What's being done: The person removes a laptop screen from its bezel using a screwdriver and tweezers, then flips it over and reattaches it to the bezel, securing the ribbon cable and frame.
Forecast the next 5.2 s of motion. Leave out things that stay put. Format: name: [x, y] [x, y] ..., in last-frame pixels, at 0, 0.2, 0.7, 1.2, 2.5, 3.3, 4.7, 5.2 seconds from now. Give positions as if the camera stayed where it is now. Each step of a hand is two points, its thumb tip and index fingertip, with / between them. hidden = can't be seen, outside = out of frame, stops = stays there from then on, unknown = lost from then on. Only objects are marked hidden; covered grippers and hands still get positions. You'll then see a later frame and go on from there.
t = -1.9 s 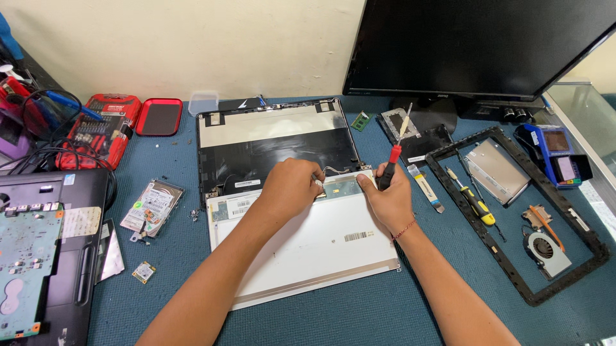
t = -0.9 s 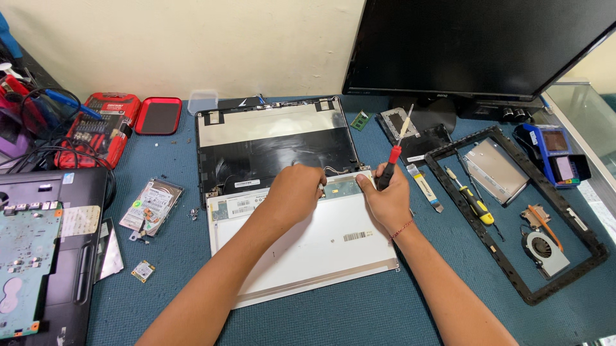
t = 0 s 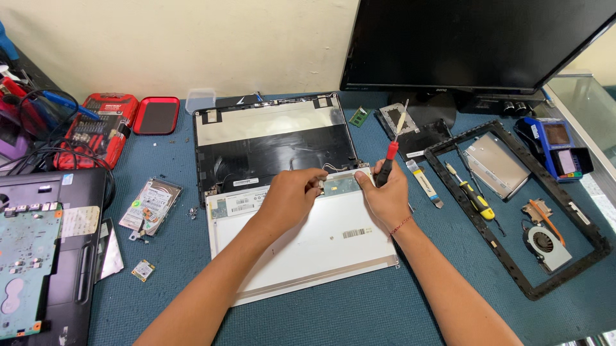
red and black screwdriver: [392, 151] [391, 151] [392, 151] [392, 151] [364, 166] [368, 165] [363, 171] [363, 172]
laptop LCD panel: [301, 236] [301, 236] [301, 236] [301, 237] [300, 257] [296, 270] stops
display cable and white wire bundle: [331, 167] [330, 167] [331, 167] [329, 168] [337, 183] [337, 191] stops
left hand: [316, 191]/[325, 174] [316, 190]/[326, 174] [315, 190]/[323, 176] [306, 179]/[317, 173] [299, 198]/[304, 199] [291, 206]/[279, 208] [325, 204]/[321, 210] [322, 201]/[320, 204]
right hand: [361, 171]/[378, 170] [360, 172]/[376, 171] [359, 172]/[376, 172] [361, 170]/[377, 170] [359, 190]/[376, 194] [364, 197]/[378, 193] [366, 205]/[375, 198] [366, 205]/[376, 199]

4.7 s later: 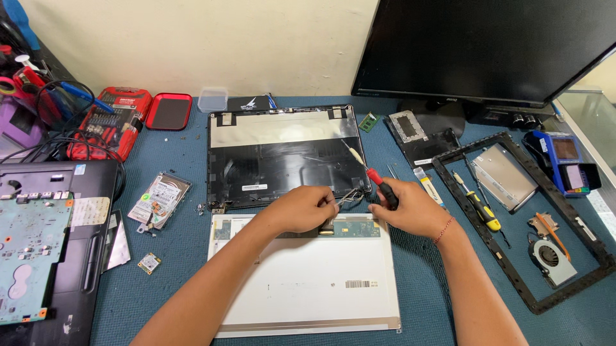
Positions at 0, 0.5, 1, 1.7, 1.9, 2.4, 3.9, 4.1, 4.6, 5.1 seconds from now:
red and black screwdriver: [373, 176] [374, 177] [373, 178] [386, 165] [376, 166] [431, 152] [390, 165] [405, 155] [399, 160] [397, 163]
display cable and white wire bundle: [347, 197] [349, 198] [353, 195] [346, 190] [351, 190] [360, 183] [359, 190] [364, 192] [373, 197] [374, 201]
left hand: [335, 207]/[331, 213] [332, 203]/[329, 206] [345, 194]/[344, 199] [343, 174]/[345, 142] [349, 188]/[350, 141] [335, 194]/[341, 177] [345, 194]/[353, 173] [346, 201]/[355, 183] [353, 213]/[363, 183] [355, 212]/[363, 182]
right hand: [375, 210]/[384, 204] [375, 210]/[385, 205] [373, 209]/[384, 204] [370, 190]/[385, 189] [346, 213]/[366, 197] [391, 168]/[404, 176] [369, 188]/[384, 191] [378, 187]/[394, 182] [380, 205]/[379, 200] [381, 211]/[397, 194]

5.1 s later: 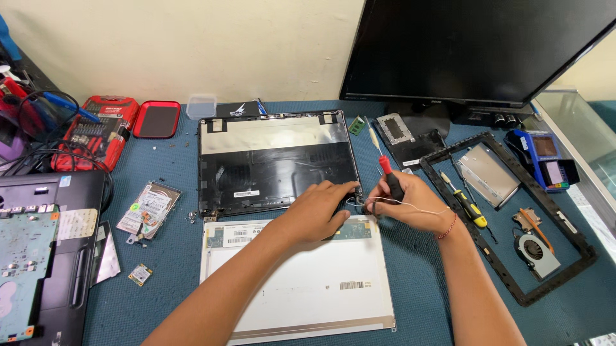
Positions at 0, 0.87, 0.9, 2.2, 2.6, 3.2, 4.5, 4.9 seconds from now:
red and black screwdriver: [385, 164] [370, 173] [371, 172] [375, 171] [360, 178] [358, 178] [359, 181] [332, 181]
display cable and white wire bundle: [364, 202] [347, 207] [347, 207] [346, 209] [346, 212] [346, 210] [347, 205] [347, 217]
left hand: [346, 213]/[353, 184] [345, 214]/[350, 173] [344, 215]/[350, 173] [346, 211]/[351, 172] [348, 211]/[359, 180] [351, 215]/[351, 172] [328, 205]/[330, 186] [324, 249]/[323, 196]
right hand: [371, 212]/[385, 195] [360, 198]/[372, 192] [359, 197]/[371, 192] [353, 199]/[368, 194] [359, 204]/[364, 196] [358, 202]/[363, 195] [355, 204]/[357, 202] [341, 206]/[344, 198]

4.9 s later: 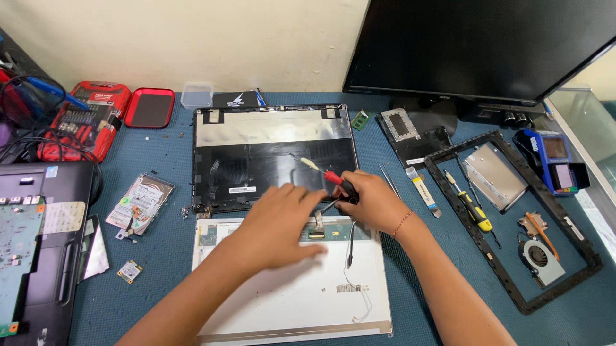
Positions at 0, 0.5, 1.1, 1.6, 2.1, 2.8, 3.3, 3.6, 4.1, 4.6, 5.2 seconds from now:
red and black screwdriver: [332, 178] [334, 184] [326, 171] [355, 142] [371, 137] [392, 132] [400, 130] [414, 143] [317, 195] [341, 188] [373, 173]
laptop LCD panel: [289, 278] [289, 278] [287, 260] [289, 230] [308, 134] [290, 131] [284, 131] stops
display cable and white wire bundle: [346, 213] [343, 213] [338, 209] [330, 186] [336, 190] [336, 190] [336, 190] [336, 190] [324, 185] [331, 192] [341, 188]
left hand: [320, 250]/[321, 195] [281, 343]/[282, 315] outside/[308, 322] [296, 288]/[311, 273] [279, 104]/[328, 103] [189, 145]/[178, 125] [199, 160]/[203, 147] stops
right hand: [340, 204]/[343, 196] [331, 200]/[343, 195] [334, 198]/[349, 190] [344, 168]/[360, 170] [410, 144]/[381, 143] [381, 138]/[365, 157] [367, 142]/[372, 141] [374, 145]/[388, 156] [339, 193]/[338, 196] [353, 204]/[347, 199] [349, 195]/[362, 196]

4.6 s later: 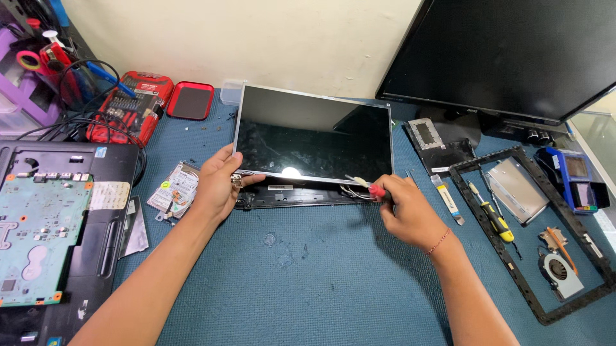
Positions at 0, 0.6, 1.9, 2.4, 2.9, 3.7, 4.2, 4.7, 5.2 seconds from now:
red and black screwdriver: [375, 190] [409, 177] [451, 154] [420, 173] [454, 156] [423, 158] [415, 159] [413, 159] [422, 154]
laptop LCD panel: [315, 136] [312, 135] [310, 136] [309, 137] [310, 142] [312, 157] stops
black laptop lid cover: [310, 195] [310, 195] [310, 195] [310, 195] [310, 195] [310, 195] [310, 195] [316, 210] [316, 206]
display cable and white wire bundle: [361, 194] [375, 191] [405, 192] [405, 208] [391, 245] stops
left hand: [235, 156]/[241, 147] [234, 155]/[239, 146] [237, 154]/[242, 145] [237, 155]/[241, 146] [242, 159]/[239, 141] [246, 180]/[237, 168] [243, 184]/[236, 170] [242, 181]/[230, 156] [244, 174]/[216, 132]
right hand: [385, 207]/[381, 201] [384, 197]/[397, 198] [410, 174]/[430, 181] [400, 208]/[421, 204] [426, 184]/[440, 182] [396, 191]/[408, 184] [394, 192]/[403, 184] [393, 194]/[400, 183] [391, 186]/[404, 178]

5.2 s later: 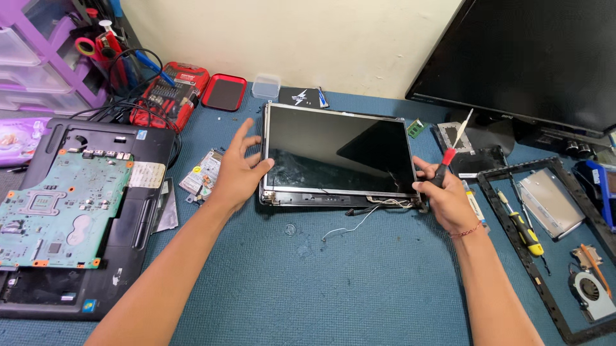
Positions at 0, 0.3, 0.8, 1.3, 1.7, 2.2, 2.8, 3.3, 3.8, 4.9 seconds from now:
red and black screwdriver: [449, 157] [466, 156] [491, 156] [463, 160] [468, 161] [463, 162] [480, 166] [471, 161] [469, 156] [439, 165]
laptop LCD panel: [338, 152] [343, 146] [354, 166] [351, 179] [351, 181] [351, 180] [353, 176] [351, 186] [351, 192] [352, 201]
black laptop lid cover: [337, 200] [342, 202] [355, 220] [352, 231] [352, 232] [352, 231] [351, 232] [350, 238] [354, 242] [362, 253]
left hand: [269, 164]/[247, 122] [270, 159]/[245, 120] [278, 180]/[272, 137] [309, 190]/[286, 145] [326, 220]/[320, 221] [278, 164]/[283, 165] [267, 126]/[261, 115] [287, 125]/[287, 121] [281, 124]/[281, 132] [294, 183]/[284, 154]
right hand: [414, 187]/[428, 179] [427, 179]/[444, 175] [449, 173]/[465, 172] [426, 185]/[443, 181] [425, 181]/[442, 177] [422, 180]/[438, 176] [436, 173]/[450, 175] [431, 164]/[439, 170] [430, 161]/[440, 167] [421, 196]/[434, 196]

